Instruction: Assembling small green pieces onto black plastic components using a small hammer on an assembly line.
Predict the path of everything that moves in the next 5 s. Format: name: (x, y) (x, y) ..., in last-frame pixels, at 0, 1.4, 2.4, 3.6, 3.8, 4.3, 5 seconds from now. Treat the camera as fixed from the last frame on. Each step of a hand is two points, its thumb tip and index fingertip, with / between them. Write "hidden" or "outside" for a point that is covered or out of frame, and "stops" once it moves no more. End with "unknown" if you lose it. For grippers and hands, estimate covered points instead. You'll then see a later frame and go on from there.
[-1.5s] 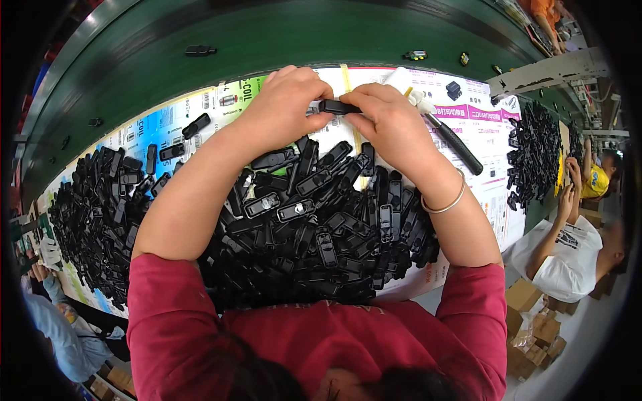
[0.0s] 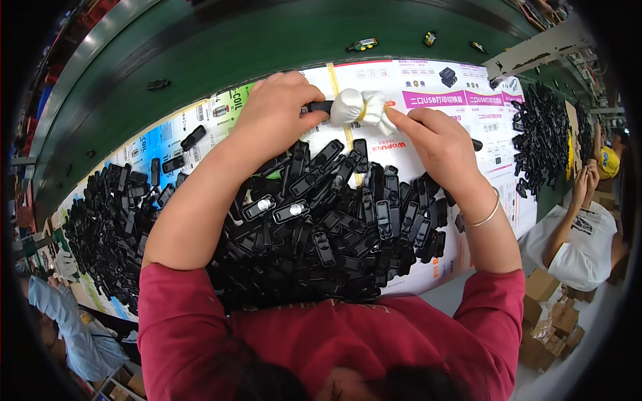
hammer with white cloth-wrapped head: (391, 114) (439, 111) (439, 111) (398, 107) (390, 121) (427, 111) (427, 111)
black charger body with circuit board: (317, 107) (105, 130) stops
black charger body with circuit board: (362, 45) (362, 45) (316, 113) (318, 115) (316, 112) (233, 100) (138, 100)
black charger body with circuit board: (429, 38) (429, 38) (429, 38) (429, 38) (429, 38) (429, 38) (321, 92)
black plastic cover: hidden (399, 128) (322, 110) (328, 112) (325, 108) hidden hidden
black plastic cover: hidden hidden hidden hidden hidden (331, 165) (386, 120)
left hand: (319, 116)/(317, 100) (304, 41)/(314, 20) (312, 123)/(307, 104) (321, 123)/(319, 107) (316, 119)/(317, 102) (232, 51)/(224, 37) (313, 98)/(311, 83)
right hand: (421, 126)/(401, 105) (412, 134)/(409, 112) (337, 120)/(337, 104) (420, 125)/(396, 102) (413, 134)/(394, 114) (366, 179)/(350, 170) (391, 142)/(396, 120)

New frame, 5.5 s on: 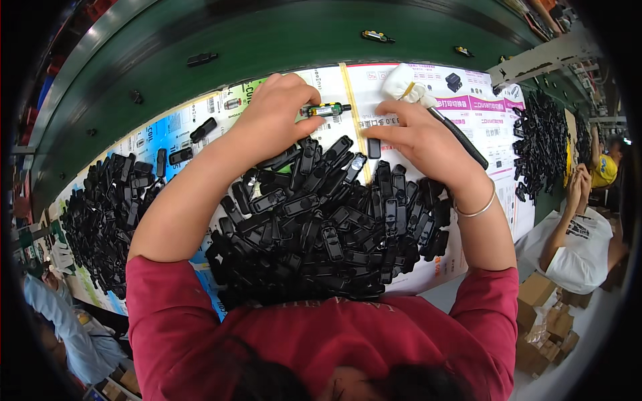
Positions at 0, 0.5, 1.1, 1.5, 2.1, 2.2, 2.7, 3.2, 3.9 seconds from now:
hammer with white cloth-wrapped head: (433, 110) (433, 110) (433, 110) (420, 110) (421, 103) (421, 92) (429, 107) stops
black charger body with circuit board: (325, 109) (321, 108) (323, 108) (325, 108) (309, 93) (261, 67) (206, 75) (150, 90) (150, 90)
black charger body with circuit board: (376, 36) (376, 36) (376, 36) (376, 36) (376, 36) (376, 36) (376, 36) (329, 94) (326, 102)
black plastic cover: (358, 113) (322, 107) (325, 108) (327, 108) (309, 91) (259, 65) hidden hidden hidden
black plastic cover: hidden hidden hidden hidden (339, 149) (339, 149) (340, 146) (369, 115) (363, 131)
left hand: (316, 121)/(314, 102) (313, 121)/(310, 102) (321, 119)/(318, 102) (322, 119)/(318, 103) (298, 100)/(294, 84) (261, 73)/(256, 58) (277, 51)/(278, 28) (319, 104)/(319, 87) (322, 112)/(318, 93)
right hand: (393, 141)/(374, 123) (338, 117)/(336, 101) (379, 111)/(380, 84) (431, 127)/(426, 100) (430, 121)/(423, 97) (429, 116)/(425, 91) (356, 173)/(336, 157) (375, 133)/(370, 120) (383, 129)/(364, 103)

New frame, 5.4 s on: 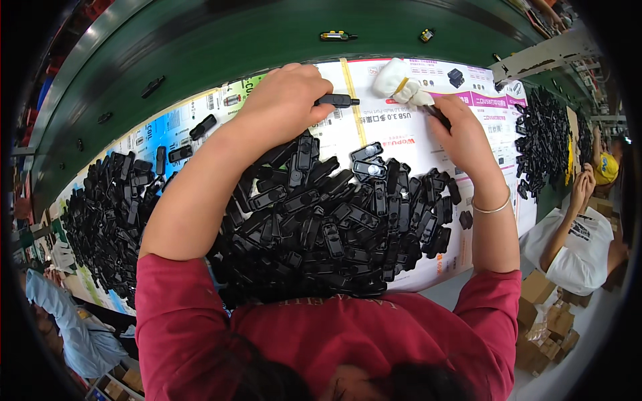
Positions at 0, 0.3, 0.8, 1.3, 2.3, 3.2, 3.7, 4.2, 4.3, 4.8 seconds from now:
hammer with white cloth-wrapped head: (425, 104) (397, 111) (429, 96) (445, 101) (445, 101) (430, 109) (398, 112) (428, 106) stops
black charger body with circuit board: (335, 100) (330, 100) (329, 93) (239, 90) (115, 113) stops
black charger body with circuit board: (337, 36) (337, 36) (337, 36) (337, 36) (326, 104) (337, 102) (326, 102) (230, 45) (224, 46) (170, 63)
black charger body with circuit board: (426, 35) (426, 35) (426, 35) (426, 35) (426, 35) (426, 35) (426, 35) (426, 35) (426, 35) (323, 57)
black plastic cover: (335, 99) (329, 99) (322, 92) hidden hidden hidden hidden hidden hidden hidden
black plastic cover: (367, 152) (367, 152) (367, 152) (362, 143) (332, 102) (336, 101) (327, 101) (228, 45) hidden hidden
black plastic cover: hidden hidden hidden hidden (369, 169) (369, 169) (369, 169) (359, 165) (358, 163) (391, 124)
left hand: (327, 111)/(324, 94) (325, 110)/(324, 93) (307, 100)/(308, 83) (266, 53)/(266, 31) (319, 115)/(319, 96) (326, 113)/(322, 96) (324, 112)/(321, 95) (232, 52)/(223, 39) (245, 46)/(233, 27) (311, 70)/(304, 56)
right hand: (431, 118)/(433, 99) (423, 121)/(403, 98) (434, 113)/(426, 90) (389, 148)/(373, 135) (344, 113)/(345, 97) (439, 125)/(438, 104) (421, 126)/(404, 101) (376, 182)/(367, 165) (374, 179)/(367, 162) (399, 133)/(399, 113)

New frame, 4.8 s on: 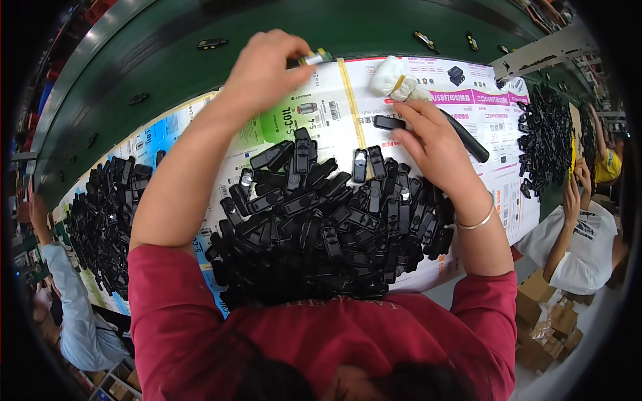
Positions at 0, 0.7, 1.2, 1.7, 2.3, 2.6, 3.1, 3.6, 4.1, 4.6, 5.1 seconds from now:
hammer with white cloth-wrapped head: (426, 101) (426, 101) (425, 102) (412, 125) (448, 108) (448, 108) (448, 108) (448, 108) (448, 108) (448, 108) (440, 119)
black charger body with circuit board: (315, 58) (328, 117) (336, 119) (329, 121) (237, 50) (223, 57) stops
black charger body with circuit board: (425, 41) (425, 41) (425, 41) (425, 41) (425, 41) (425, 41) (341, 80) (328, 107) (331, 107) (337, 107) (340, 107)
black plastic cover: (389, 123) (336, 114) (339, 116) (335, 118) (234, 49) hidden hidden hidden hidden hidden hidden
black plastic cover: (377, 162) (377, 162) (377, 162) (377, 162) (373, 160) (377, 157) (397, 132) (362, 104) (339, 106) stops
left hand: (306, 71)/(300, 57) (322, 126)/(323, 108) (328, 126)/(328, 109) (328, 128)/(329, 110) (237, 58)/(231, 42) (313, 46)/(321, 21) (330, 89)/(327, 70) (323, 117)/(322, 99) (325, 119)/(321, 101) (330, 117)/(327, 100) (333, 115)/(332, 99)
right hand: (398, 132)/(397, 112) (349, 125)/(348, 109) (428, 112)/(433, 92) (434, 140)/(415, 116) (412, 154)/(389, 148) (396, 159)/(380, 150) (414, 147)/(414, 123) (382, 121)/(380, 105) (356, 118)/(356, 104) (360, 116)/(358, 100) (444, 131)/(443, 103)

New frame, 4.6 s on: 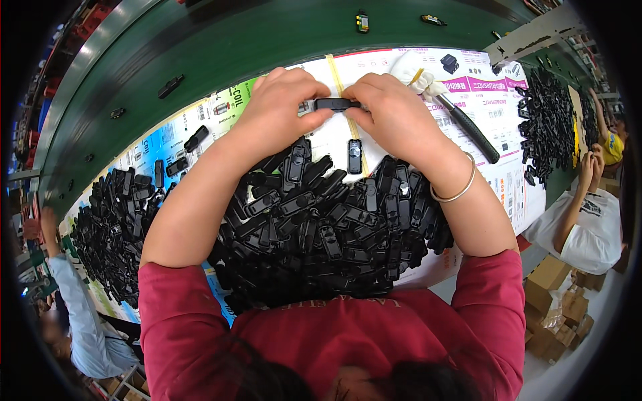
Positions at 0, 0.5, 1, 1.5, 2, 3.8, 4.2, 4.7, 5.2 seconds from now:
hammer with white cloth-wrapped head: (443, 101) (435, 110) (400, 112) (438, 89) (438, 89) (425, 120) (434, 104) (448, 98) (448, 98)
black charger body with circuit board: (327, 105) (326, 106) (320, 107) (165, 70) stops
black charger body with circuit board: (362, 21) (362, 21) (362, 21) (362, 21) (311, 30) (334, 116) (329, 110) (236, 92) (167, 88)
black charger body with circuit board: (433, 20) (433, 20) (433, 20) (433, 20) (433, 20) (433, 20) (433, 20) (433, 20) (328, 73)
black plastic cover: (354, 156) (354, 156) (354, 156) (353, 158) (382, 122) (339, 113) (328, 107) hidden hidden
black plastic cover: hidden hidden hidden hidden hidden hidden hidden (381, 166) (397, 126)
left hand: (324, 116)/(320, 99) (327, 113)/(325, 97) (326, 116)/(326, 97) (237, 55)/(225, 39) (310, 46)/(291, 37) (331, 124)/(329, 108) (318, 119)/(317, 103) (253, 44)/(251, 22) (310, 84)/(309, 68)
right hand: (354, 113)/(351, 96) (442, 122)/(438, 94) (427, 128)/(416, 98) (385, 150)/(365, 139) (390, 136)/(385, 114) (439, 141)/(419, 113) (441, 123)/(432, 95) (404, 167)/(391, 159) (409, 137)/(407, 117)

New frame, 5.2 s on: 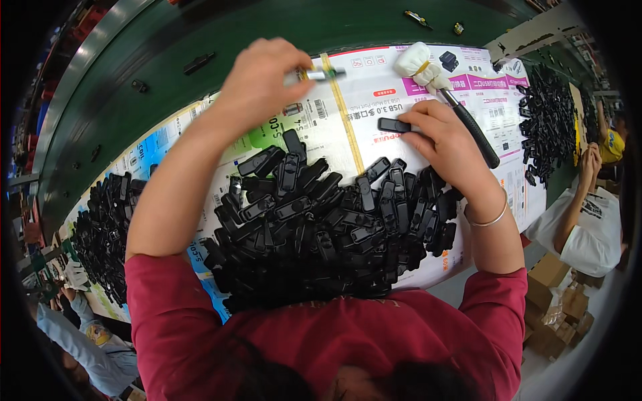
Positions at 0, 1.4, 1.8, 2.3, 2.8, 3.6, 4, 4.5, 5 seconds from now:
hammer with white cloth-wrapped head: (446, 96) (448, 112) (402, 119) (448, 97) (448, 97) (448, 97) (448, 97) (446, 101) (429, 89)
black charger body with circuit board: (319, 74) (334, 115) (324, 116) (249, 90) (191, 76) stops
black charger body with circuit board: (417, 19) (417, 19) (417, 19) (417, 19) (331, 23) (324, 106) (326, 106) (328, 107) (310, 96)
black plastic cover: (394, 125) (339, 111) (330, 111) hidden hidden hidden hidden hidden hidden
black plastic cover: hidden hidden hidden (395, 171) (400, 123) (327, 103) (327, 104) (330, 105) (311, 93)
left hand: (304, 83)/(303, 67) (329, 122)/(325, 107) (325, 122)/(324, 106) (218, 58)/(213, 38) (322, 28)/(323, 14) (316, 115)/(314, 95) (319, 117)/(315, 99) (322, 118)/(319, 99) (299, 103)/(298, 89)
right hand: (407, 136)/(405, 115) (447, 123)/(437, 92) (421, 138)/(400, 115) (404, 177)/(409, 166) (413, 133)/(416, 120) (341, 114)/(340, 99) (360, 108)/(357, 86) (436, 110)/(427, 83) (433, 110)/(423, 86)

